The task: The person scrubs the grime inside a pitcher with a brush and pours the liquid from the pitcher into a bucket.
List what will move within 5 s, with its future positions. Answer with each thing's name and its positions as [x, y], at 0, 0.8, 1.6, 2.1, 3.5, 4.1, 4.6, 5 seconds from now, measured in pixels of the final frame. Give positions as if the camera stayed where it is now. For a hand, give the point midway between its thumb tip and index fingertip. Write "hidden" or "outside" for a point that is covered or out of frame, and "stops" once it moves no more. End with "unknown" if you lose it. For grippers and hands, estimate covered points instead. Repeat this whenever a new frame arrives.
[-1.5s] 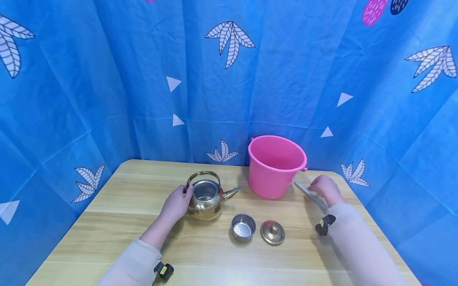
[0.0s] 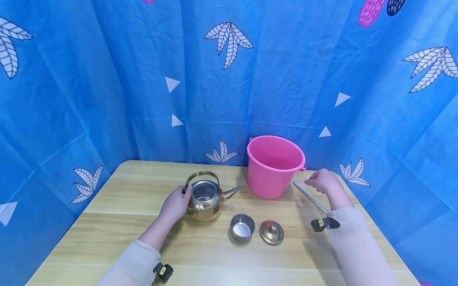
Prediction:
right hand: [306, 183] [306, 178] [293, 176] [286, 176] [262, 179] [254, 179] [247, 181] [242, 184]

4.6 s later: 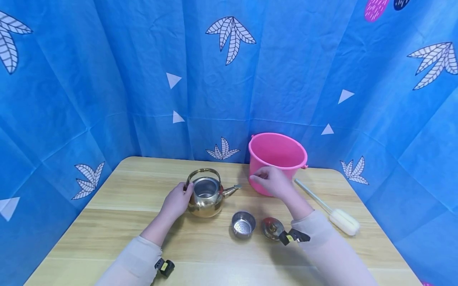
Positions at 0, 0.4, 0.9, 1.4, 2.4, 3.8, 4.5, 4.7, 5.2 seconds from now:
right hand: [249, 178] [243, 181] [237, 184] [233, 185] [227, 189] [223, 191] stops

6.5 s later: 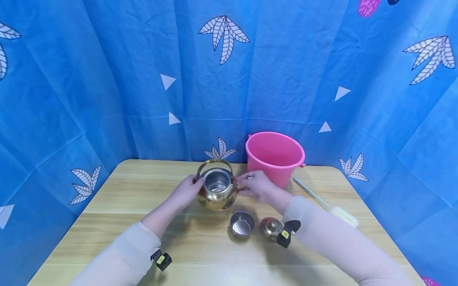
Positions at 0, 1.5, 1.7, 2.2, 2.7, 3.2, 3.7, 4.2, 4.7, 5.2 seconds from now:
gold metal teapot: [218, 189] [235, 157] [238, 154] [242, 144] [247, 138] [251, 134] [253, 133] [254, 132] [256, 130] [258, 129]
left hand: [199, 179] [218, 150] [222, 145] [226, 136] [230, 130] [235, 128] [236, 128] [238, 127] [240, 128] [242, 127]
right hand: [234, 182] [254, 152] [257, 149] [262, 139] [266, 132] [270, 129] [271, 128] [273, 127] stops

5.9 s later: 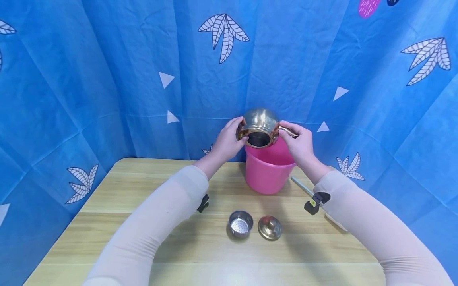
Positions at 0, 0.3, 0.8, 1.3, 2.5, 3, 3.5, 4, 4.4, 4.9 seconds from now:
gold metal teapot: [260, 128] [261, 127] [262, 126] [263, 125] [266, 124] [267, 124] [268, 123] [268, 121] [269, 120] [270, 118]

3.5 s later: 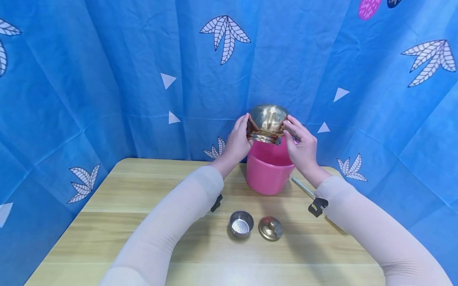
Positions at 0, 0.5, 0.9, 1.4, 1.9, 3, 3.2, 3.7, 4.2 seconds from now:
gold metal teapot: [268, 123] [269, 121] [269, 120] [270, 118] [271, 117] stops

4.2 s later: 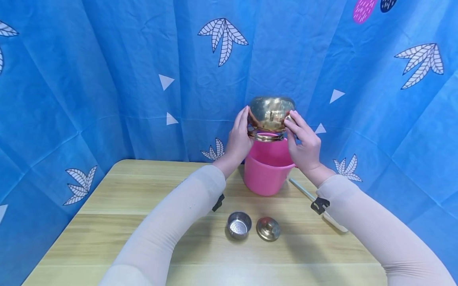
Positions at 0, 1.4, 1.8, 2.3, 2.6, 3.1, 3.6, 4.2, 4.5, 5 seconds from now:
gold metal teapot: [271, 117] [272, 117] [271, 117] [271, 117] [271, 118] [271, 120] [271, 121] [269, 124] [269, 125] [267, 128]
left hand: [247, 119] [246, 119] [246, 119] [247, 120] [246, 121] [246, 123] [246, 124] [245, 127] [244, 129] [244, 131]

